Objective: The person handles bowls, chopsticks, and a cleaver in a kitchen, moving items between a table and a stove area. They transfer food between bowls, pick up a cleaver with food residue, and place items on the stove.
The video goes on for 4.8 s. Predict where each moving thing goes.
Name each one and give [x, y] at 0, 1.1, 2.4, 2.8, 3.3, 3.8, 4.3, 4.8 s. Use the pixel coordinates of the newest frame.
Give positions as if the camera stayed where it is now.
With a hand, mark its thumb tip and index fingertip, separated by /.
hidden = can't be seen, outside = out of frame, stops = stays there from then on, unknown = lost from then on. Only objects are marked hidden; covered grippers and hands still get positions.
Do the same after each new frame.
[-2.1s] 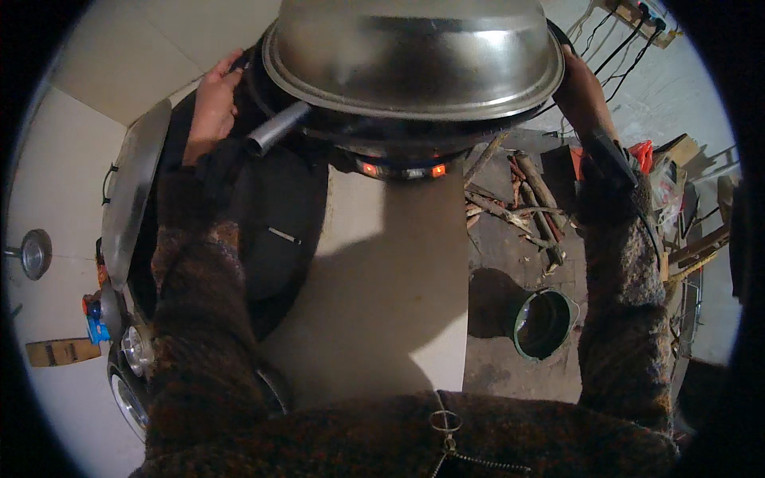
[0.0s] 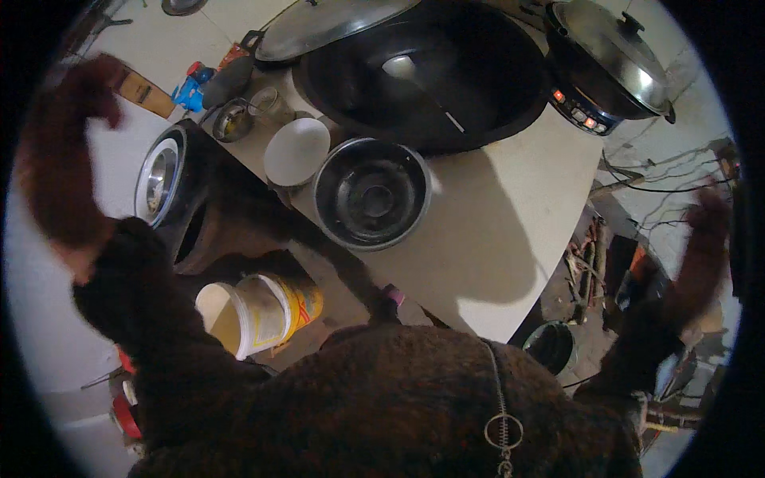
steel bowl: [372, 194] [362, 199] [388, 62] [320, 59] stops
plain white bowl: [296, 152] [296, 152] [302, 149] [299, 155] [278, 127] [401, 78] [436, 113] [411, 97]
grey dishcloth: hidden [261, 180] [277, 150] [285, 160] [279, 135] [278, 143] [290, 154] [288, 150]
left hand: [119, 101]/[134, 70] [252, 172]/[255, 167] [282, 161]/[286, 156] [286, 162]/[292, 158] [272, 130]/[278, 129] [262, 137]/[267, 135] [290, 159]/[295, 155] [286, 158]/[294, 154]
right hand: [696, 227]/[682, 176] [442, 235]/[439, 203] [468, 101]/[478, 78] [441, 93]/[451, 68] [312, 128]/[329, 110] [426, 74]/[440, 73] [449, 114]/[461, 99] [423, 126]/[422, 84]

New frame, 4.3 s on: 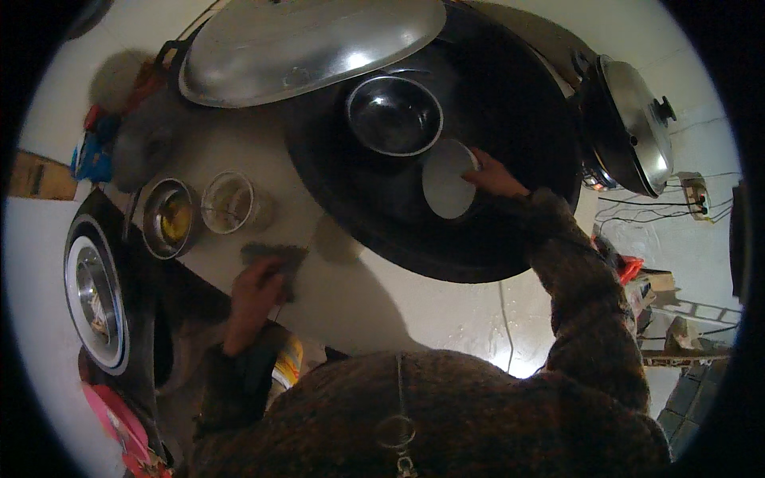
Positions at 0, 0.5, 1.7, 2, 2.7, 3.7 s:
plain white bowl: [449, 178] [427, 166] [421, 159] [432, 155] stops
grey dishcloth: [275, 265] [278, 259] [279, 259] [276, 265] [352, 286] [450, 179]
translucent plastic lid: [338, 239] [338, 239] [338, 239] [338, 239] hidden [309, 265]
left hand: [279, 276]/[280, 262] [273, 274]/[278, 262] [273, 272]/[276, 259] [279, 278]/[276, 252] [321, 297]/[329, 260] [317, 295]/[312, 232]
right hand: [461, 177]/[467, 151] [433, 195]/[433, 139] [434, 173]/[446, 139] [464, 159]/[473, 128] [493, 323]/[494, 286] [490, 336]/[490, 301]

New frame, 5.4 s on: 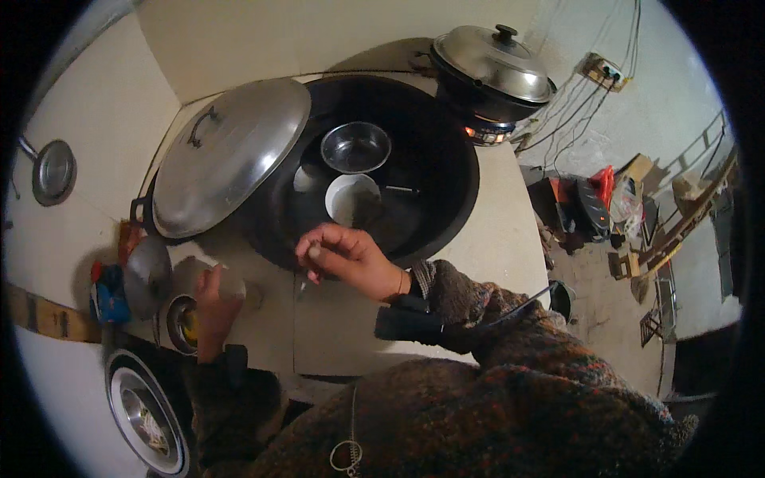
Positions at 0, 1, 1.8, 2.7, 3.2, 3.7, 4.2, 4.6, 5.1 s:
small metal spoon: [308, 268] [291, 295] hidden hidden hidden hidden hidden hidden hidden
left hand: [243, 295]/[224, 266] [239, 306]/[220, 273] [445, 302]/[451, 282] [591, 442]/[591, 439] outside outside outside outside outside
right hand: [316, 249]/[303, 250] [323, 298]/[310, 296] [507, 357]/[505, 336] outside outside outside outside outside outside

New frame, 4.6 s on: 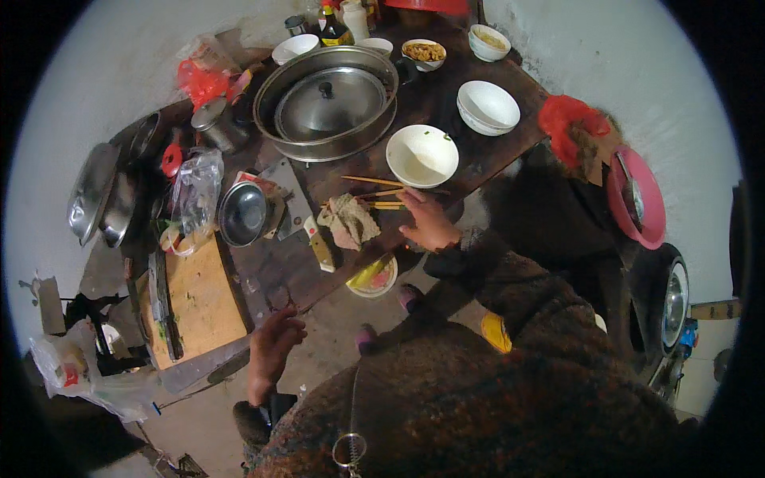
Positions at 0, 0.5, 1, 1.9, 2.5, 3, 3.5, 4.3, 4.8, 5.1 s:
bunch of wooden chopsticks: [382, 194] [376, 183] [371, 181] [348, 180] [261, 239] [344, 178] [362, 163] [365, 184] [359, 183] [354, 189]
dark-rimmed enamel bowl: [423, 55] [423, 55] [423, 55] [423, 55] [423, 55] [423, 55] [423, 55] [421, 64] [450, 49] [481, 45]
left hand: [295, 331]/[293, 312] [302, 319]/[302, 301] [288, 328]/[289, 309] [301, 290]/[300, 270] [290, 226]/[303, 216] [366, 181]/[368, 177] [377, 198]/[377, 192] [367, 208]/[367, 206] [364, 209]/[361, 210] [359, 214]/[359, 211]
right hand: [402, 228]/[401, 194] [402, 216]/[399, 173] [397, 213]/[390, 165] [367, 224]/[370, 216] [336, 274]/[327, 263] [443, 137]/[429, 129] [484, 80]/[481, 73] [434, 73]/[427, 75] [468, 62]/[455, 61] [499, 55]/[489, 56]

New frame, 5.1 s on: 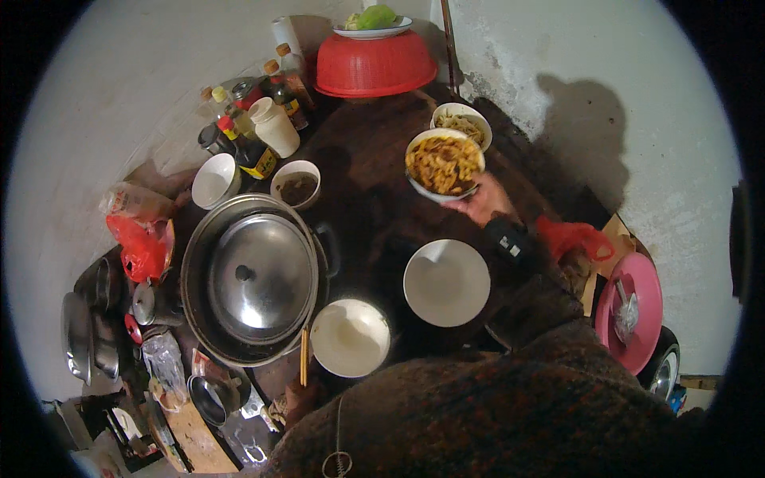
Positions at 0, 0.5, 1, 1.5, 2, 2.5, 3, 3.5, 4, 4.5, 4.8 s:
bunch of wooden chopsticks: [304, 357] [303, 365] [303, 367] [305, 367] [305, 370] [308, 367] [309, 366] [310, 362] [284, 354] [415, 139] [442, 113]
dark-rimmed enamel bowl: [445, 165] [480, 114] [480, 105] [488, 95] [489, 92] [477, 97] [481, 92] [474, 98] [471, 104] [482, 104] [485, 96]
left hand: [314, 377]/[314, 369] [315, 384]/[315, 371] [315, 383]/[315, 369] [314, 381]/[314, 369] [313, 383]/[312, 375] [315, 384]/[314, 378] [315, 382]/[314, 377] [317, 380]/[315, 375] [292, 388]/[288, 377] [379, 192]/[379, 174] [410, 149]/[408, 139]
right hand: [472, 172]/[460, 163] [492, 120]/[499, 110] [484, 119]/[501, 93] [493, 115]/[505, 82] [498, 108]/[509, 74] [496, 104]/[504, 73] [495, 104]/[498, 72] [491, 106]/[491, 73] [495, 107]/[500, 76] [502, 112]/[500, 76] [500, 114]/[499, 76]

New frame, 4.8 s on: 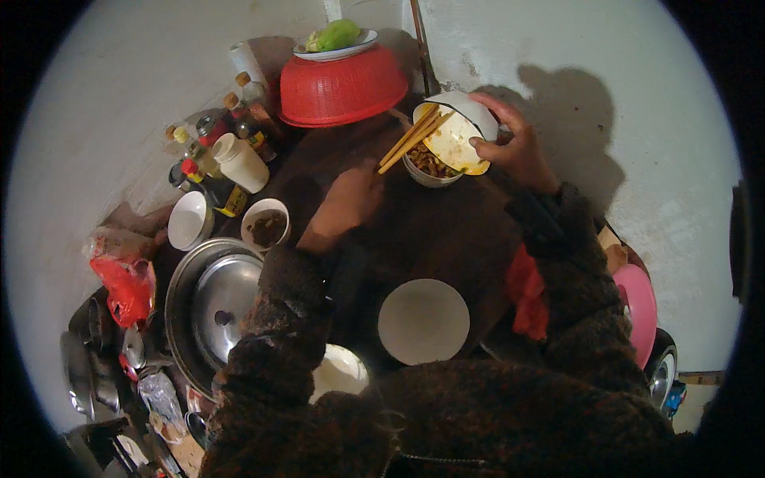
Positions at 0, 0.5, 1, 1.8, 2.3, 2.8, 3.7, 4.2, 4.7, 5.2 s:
bunch of wooden chopsticks: [412, 140] [409, 160] [174, 277] [270, 380] [283, 359] [297, 355] [260, 470] outside outside outside
dark-rimmed enamel bowl: [455, 133] [452, 114] [424, 179] [324, 374] [327, 363] [344, 359] [306, 463] outside outside outside
white bowl with green food specks: [337, 372] [337, 372] [337, 372] [337, 372] [331, 369] [349, 366] [304, 474] outside outside outside
stack of white bowls: [423, 321] [423, 321] [423, 321] [423, 321] [423, 321] [423, 321] [437, 278] [341, 375] [300, 401] [282, 423]
left hand: [379, 183]/[378, 172] [380, 199]/[379, 191] [214, 309]/[212, 283] [304, 403]/[303, 385] [317, 384]/[311, 370] [331, 385]/[330, 372] outside/[300, 476] outside outside outside
right hand: [476, 143]/[475, 97] [468, 127]/[468, 92] [466, 177]/[453, 156] [340, 374]/[342, 341] [352, 359]/[346, 334] [377, 358]/[370, 330] [453, 304]/[441, 298] [378, 396]/[367, 387] [330, 405]/[326, 399] [317, 446]/[326, 443]

